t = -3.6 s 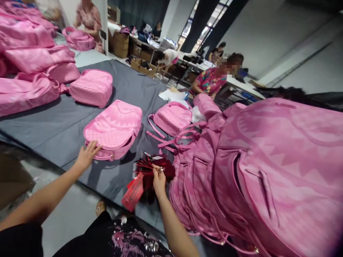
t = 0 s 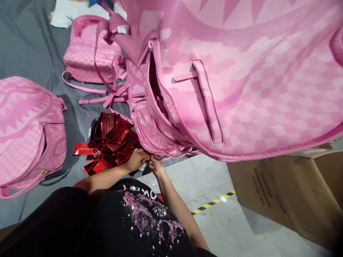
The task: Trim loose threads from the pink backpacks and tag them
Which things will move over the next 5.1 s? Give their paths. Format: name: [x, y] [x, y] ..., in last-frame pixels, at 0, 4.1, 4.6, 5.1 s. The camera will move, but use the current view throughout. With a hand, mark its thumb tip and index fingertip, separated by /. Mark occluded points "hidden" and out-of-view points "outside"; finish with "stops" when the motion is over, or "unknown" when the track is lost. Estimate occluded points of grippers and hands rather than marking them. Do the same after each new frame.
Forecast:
bundle of red hang tags: [109, 143] [109, 143] [111, 179] hidden
dark red hang tag with barcode: [144, 166] [133, 207] hidden hidden
left hand: [185, 156]/[186, 158] [185, 156]/[185, 155] [135, 161]/[135, 156] [132, 175]/[135, 172]

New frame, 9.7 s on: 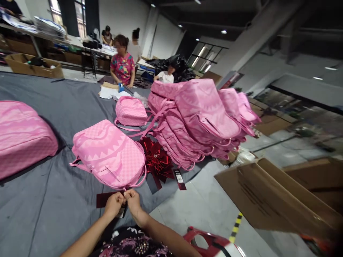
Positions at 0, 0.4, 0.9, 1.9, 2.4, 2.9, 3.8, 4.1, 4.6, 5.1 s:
bundle of red hang tags: [157, 160] [157, 160] [157, 160] [157, 160] [157, 160] [157, 160] [168, 158] [169, 158] [170, 156] [173, 153]
pink patterned backpack: [109, 154] [113, 149] [112, 149] [111, 151] [111, 151] [114, 147] [122, 154] stops
dark red hang tag with barcode: [106, 201] [106, 195] [102, 197] [105, 198] [103, 199] [106, 195] [118, 205] stops
left hand: [160, 197]/[160, 200] [161, 197]/[160, 198] [160, 196]/[160, 198] [161, 193]/[162, 196] [162, 194]/[162, 196] [162, 193]/[163, 195] [188, 162]/[186, 162] [189, 165]/[188, 165] [188, 168]/[189, 169] [185, 172]/[185, 174]
right hand: [162, 191]/[162, 194] [163, 192]/[162, 193] [163, 191]/[163, 193] [165, 188]/[165, 191] [165, 187]/[165, 191] [164, 187]/[164, 190] [189, 159]/[185, 159] [188, 161]/[186, 160] [190, 161]/[186, 160] [196, 159]/[193, 157]

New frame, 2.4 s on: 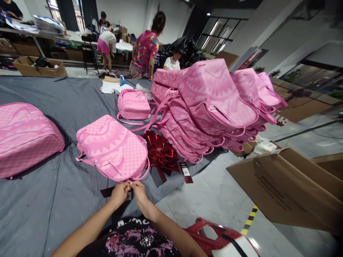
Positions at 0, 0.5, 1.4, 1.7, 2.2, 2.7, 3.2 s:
bundle of red hang tags: [160, 152] [160, 152] [172, 153] [177, 151] [185, 147] [200, 142] [216, 154]
pink patterned backpack: [113, 148] [116, 144] [124, 150] stops
dark red hang tag with barcode: [109, 192] [112, 188] [124, 197] stops
dark red hang tag with barcode: hidden hidden hidden hidden hidden [164, 167] [192, 164]
left hand: [165, 187]/[166, 189] [165, 187]/[166, 188] [191, 156]/[190, 157] [192, 159]/[191, 159] [191, 162]/[192, 163] [189, 167]/[188, 168] [218, 158]/[218, 158]
right hand: [167, 181]/[168, 184] [167, 181]/[168, 184] [192, 154]/[188, 153] [192, 156]/[189, 154] [194, 155]/[190, 154] [199, 153]/[196, 151] [232, 156]/[230, 153]

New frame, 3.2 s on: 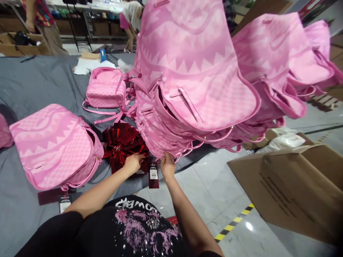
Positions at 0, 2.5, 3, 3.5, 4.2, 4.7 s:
dark red hang tag with barcode: [143, 164] hidden [182, 183] [168, 175] [165, 164] [166, 160]

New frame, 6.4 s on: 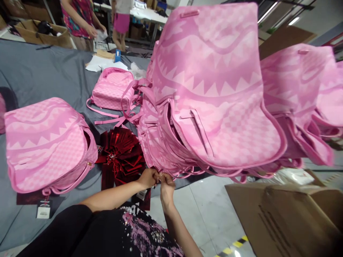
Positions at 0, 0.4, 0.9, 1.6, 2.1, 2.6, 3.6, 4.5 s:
bundle of red hang tags: [120, 156] [120, 156] [120, 156] [120, 156] [120, 156] [120, 156] [120, 156] [114, 148]
dark red hang tag with barcode: [156, 181] [158, 165] [162, 157] [156, 180] [161, 187] [163, 191] [154, 188] [150, 167]
left hand: [195, 177]/[196, 179] [192, 173]/[191, 176] [192, 172]/[192, 174] [195, 173]/[195, 172] [196, 172]/[196, 172] [196, 171]/[196, 172] [174, 168]/[175, 168] [143, 164]/[146, 164]

